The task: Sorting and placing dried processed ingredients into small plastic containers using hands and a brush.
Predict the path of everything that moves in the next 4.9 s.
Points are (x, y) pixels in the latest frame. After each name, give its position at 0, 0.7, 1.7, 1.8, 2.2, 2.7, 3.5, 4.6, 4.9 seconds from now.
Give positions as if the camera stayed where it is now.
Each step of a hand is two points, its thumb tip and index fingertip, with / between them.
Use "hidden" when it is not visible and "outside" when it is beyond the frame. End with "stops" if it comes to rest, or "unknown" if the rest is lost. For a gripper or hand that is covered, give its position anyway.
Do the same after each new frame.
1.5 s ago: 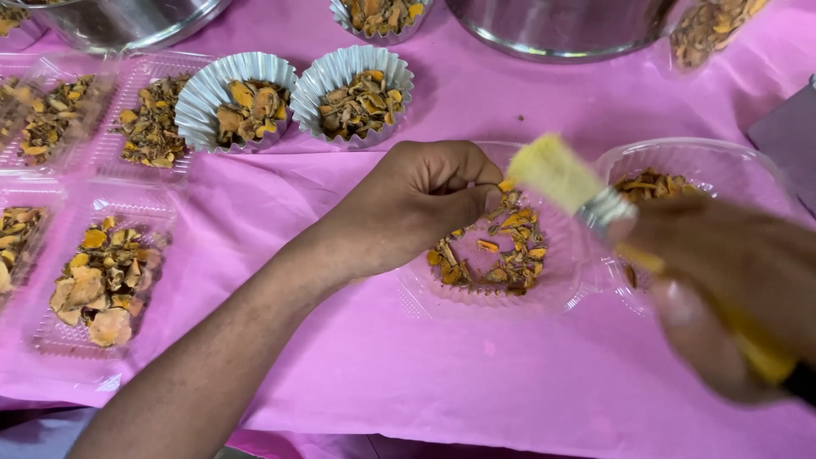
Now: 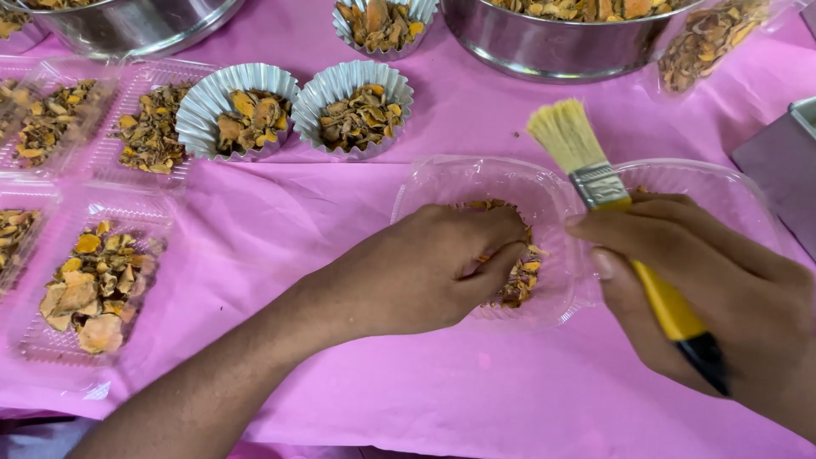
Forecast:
yellow-handled paintbrush: (626, 240) (658, 262) (743, 106) (716, 131) (655, 233) (613, 247) (618, 254) (643, 216) (625, 274)
small dried turmeric piece: hidden hidden hidden hidden hidden (544, 254) (550, 262) (500, 208) (488, 195)
left hand: (511, 251)/(487, 275) (495, 209)/(464, 242) (411, 251)/(437, 262) (407, 248)/(432, 262) (477, 222)/(468, 245) (530, 261)/(515, 274) (541, 269)/(548, 267) (471, 234)/(471, 229) (479, 222)/(471, 223)
right hand: (608, 253)/(583, 231) (600, 267)/(618, 299) (722, 156)/(714, 165) (713, 154)/(679, 166) (652, 224)/(608, 199) (559, 271)/(558, 251) (581, 261)/(567, 256) (744, 215)/(636, 208) (664, 265)/(600, 254)

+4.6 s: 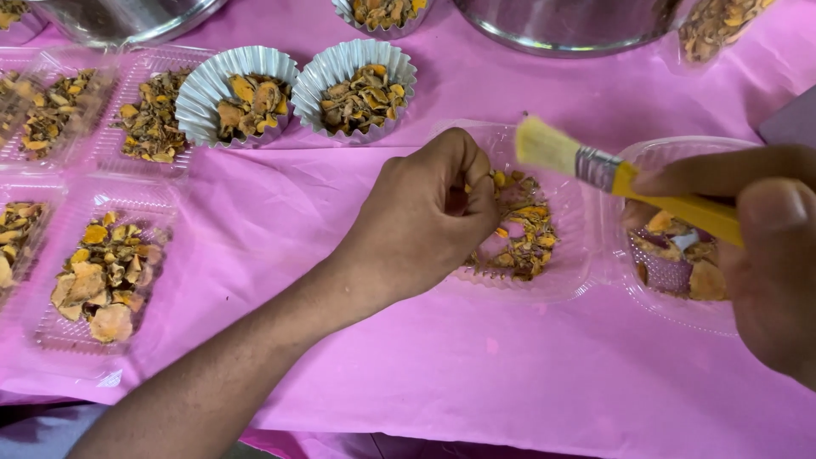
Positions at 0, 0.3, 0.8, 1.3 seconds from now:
yellow-handled paintbrush: (657, 191) (637, 254) (660, 215) (600, 209)
small dried turmeric piece: (504, 187) (491, 174) (497, 167) (549, 223)
left hand: (474, 216)/(473, 210) (482, 203)/(474, 204) (473, 203)/(472, 201) (535, 228)/(528, 242)
right hand: (771, 186)/(649, 183) (680, 243)/(610, 233) (721, 243)/(652, 215) (573, 241)/(570, 214)

